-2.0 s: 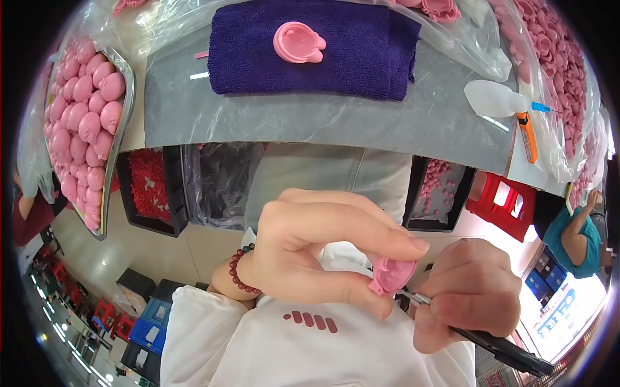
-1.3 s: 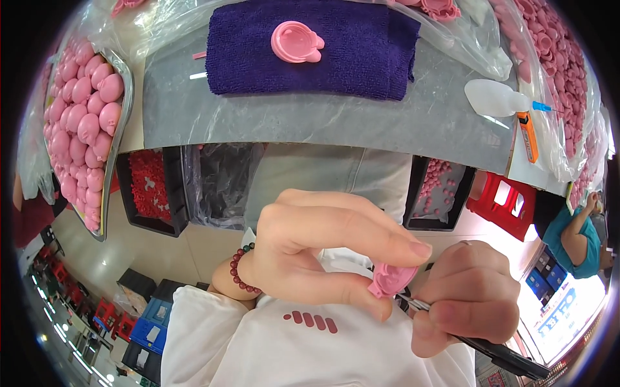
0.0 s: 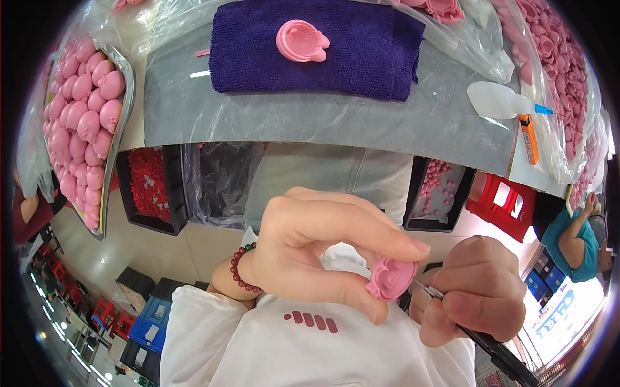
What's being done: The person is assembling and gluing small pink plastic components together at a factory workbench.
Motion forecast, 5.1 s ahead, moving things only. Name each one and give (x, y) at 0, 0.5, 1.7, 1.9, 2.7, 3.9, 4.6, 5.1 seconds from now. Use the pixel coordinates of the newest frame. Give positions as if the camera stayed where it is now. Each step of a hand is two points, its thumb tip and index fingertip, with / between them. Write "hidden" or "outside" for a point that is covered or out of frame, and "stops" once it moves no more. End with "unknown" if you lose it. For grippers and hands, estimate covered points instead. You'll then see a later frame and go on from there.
black craft knife: (479, 336) (477, 335) (479, 339) (480, 333) (489, 322) (471, 347) (476, 342) (476, 337)
left hand: (368, 334)/(406, 253) (370, 328)/(408, 250) (370, 335)/(414, 256) (372, 329)/(409, 252) (367, 339)/(413, 256) (380, 323)/(404, 265) (385, 318)/(408, 266) (386, 314)/(410, 264)
right hand: (401, 320)/(444, 298) (401, 312)/(441, 296) (401, 325)/(440, 301) (404, 323)/(443, 298) (413, 320)/(448, 290) (408, 315)/(449, 322) (417, 309)/(451, 311) (401, 323)/(445, 307)

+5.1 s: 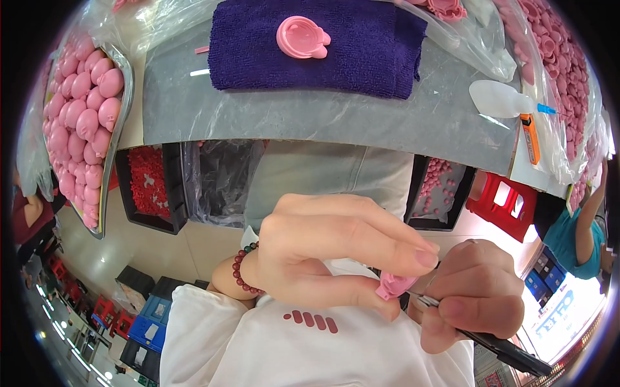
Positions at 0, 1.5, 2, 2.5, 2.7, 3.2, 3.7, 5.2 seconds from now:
round pink plastic half-shell: (396, 283) (402, 270) (399, 271) (398, 272) (399, 271) (400, 269) (400, 269) (402, 277)
left hand: (390, 314)/(416, 264) (382, 322)/(413, 252) (381, 321)/(410, 247) (379, 320)/(408, 251) (388, 303)/(417, 240) (389, 312)/(411, 248) (392, 298)/(412, 246) (383, 322)/(412, 256)
right hand: (406, 323)/(450, 307) (422, 306)/(455, 308) (403, 330)/(441, 308) (410, 315)/(451, 296) (418, 303)/(449, 311) (414, 307)/(455, 294) (420, 299)/(448, 307) (433, 316)/(472, 317)

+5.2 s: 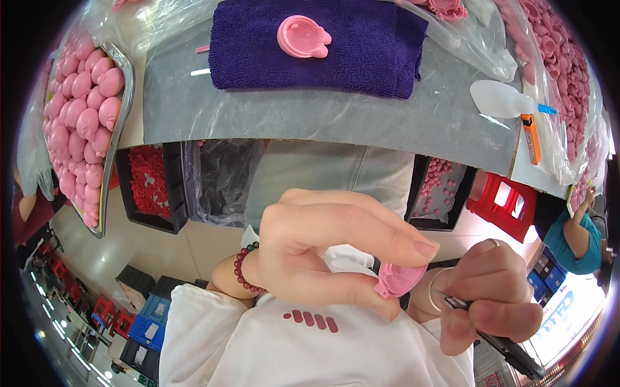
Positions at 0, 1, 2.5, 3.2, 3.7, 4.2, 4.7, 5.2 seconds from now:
round pink plastic half-shell: (400, 277) (402, 273) (400, 265) (402, 265) (407, 261) (405, 270) (404, 265) (399, 266)
black craft knife: (490, 336) (482, 336) (484, 322) (486, 324) (477, 336) (483, 330) (484, 326) (485, 316)
left hand: (381, 321)/(410, 256) (381, 322)/(411, 248) (386, 316)/(414, 243) (397, 287)/(431, 235) (390, 311)/(417, 238) (390, 307)/(412, 248) stops
right hand: (431, 316)/(470, 316) (411, 317)/(454, 293) (413, 323)/(460, 285) (411, 308)/(452, 282) (410, 299)/(448, 287) (412, 307)/(452, 292) (407, 305)/(455, 285) (413, 306)/(457, 279)

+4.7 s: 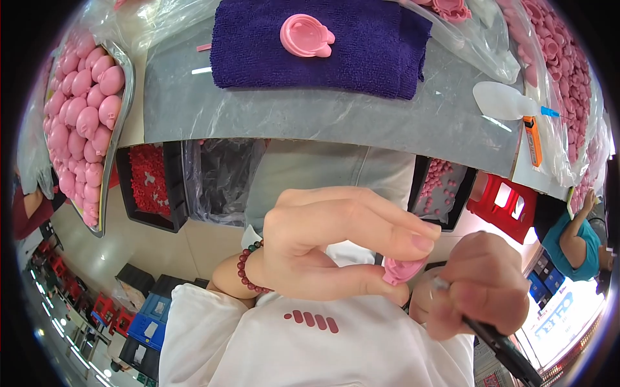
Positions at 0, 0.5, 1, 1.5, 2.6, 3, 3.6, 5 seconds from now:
round pink plastic half-shell: (404, 268) (398, 268) (402, 264) (390, 292) (454, 175) (458, 108) stops
black craft knife: (483, 330) (483, 320) (481, 330) (540, 294) (549, 185) (543, 147) (534, 128) (549, 135)
glue bottle with blue nozzle: (506, 102) (506, 102) (506, 102) (506, 102) (506, 102) (506, 102) (506, 102) (532, 122)
left hand: (391, 305)/(410, 248) (391, 305)/(411, 252) (392, 303)/(408, 245) (362, 339)/(393, 266) (435, 190)/(467, 160) (445, 140)/(460, 95) (438, 282)/(431, 277) (369, 196)/(371, 230)
right hand: (406, 308)/(454, 288) (412, 309)/(457, 282) (408, 312)/(456, 286) (533, 304)/(547, 271) (543, 187)/(544, 193) (541, 157)/(549, 154) (542, 152)/(545, 143) (495, 120)/(499, 108)

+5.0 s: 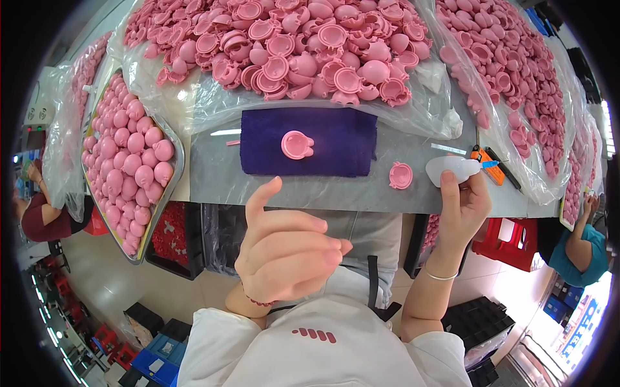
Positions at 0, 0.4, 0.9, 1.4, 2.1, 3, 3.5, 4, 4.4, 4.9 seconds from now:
round pink plastic half-shell: (401, 175) (401, 175) (401, 175) (408, 225) (369, 265) (368, 264) (367, 263) (364, 258) (348, 266) (318, 251)
glue bottle with blue nozzle: (453, 170) (451, 171) (454, 171) (457, 228) (479, 267) (436, 306) (435, 300) (436, 295) (495, 212) (473, 167)
left hand: (336, 240)/(327, 253) (336, 255)/(336, 267) (385, 221)/(392, 216) (397, 236)/(406, 200) (361, 300)/(357, 242) (359, 299)/(359, 244) (360, 300)/(358, 244) (363, 292)/(359, 246) (339, 291)/(337, 243) (303, 270)/(323, 216)
right hand: (445, 172)/(451, 160) (444, 172)/(449, 160) (445, 172)/(453, 163) (462, 238)/(445, 207) (486, 286)/(487, 224) (443, 358)/(435, 282) (438, 355)/(434, 273) (438, 350)/(436, 264) (507, 232)/(515, 195) (485, 182)/(509, 180)

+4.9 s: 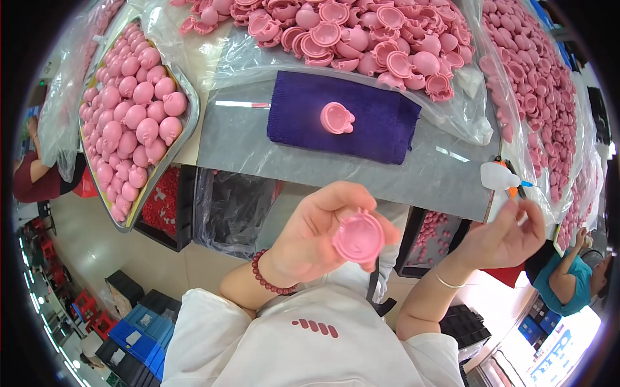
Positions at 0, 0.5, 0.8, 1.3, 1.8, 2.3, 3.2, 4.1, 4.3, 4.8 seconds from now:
round pink plastic half-shell: (358, 237) (342, 250) (370, 244) (382, 237) (389, 241) (391, 240) (382, 238) (376, 238) (375, 235) (360, 246)
pink half-shell with ears: (337, 118) (368, 125) (435, 175) (428, 222) (449, 215) (435, 229) (440, 203) (441, 157) (442, 149) (442, 149)
left hand: (336, 258)/(362, 198) (307, 269)/(339, 208) (357, 283)/(358, 213) (373, 275)/(371, 208) (379, 286)/(381, 222) (381, 283)/(379, 218) (372, 283)/(371, 218) (364, 276)/(361, 212) (363, 272)/(359, 208) (346, 278)/(344, 208)
right hand: (506, 191)/(528, 193) (387, 139)/(380, 113) (434, 185)/(444, 181) (414, 222)/(435, 191) (467, 241)/(432, 198) (454, 270)/(426, 212) (460, 223)/(457, 177) (452, 172)/(448, 137) (455, 161)/(457, 127) (532, 157)/(535, 148)

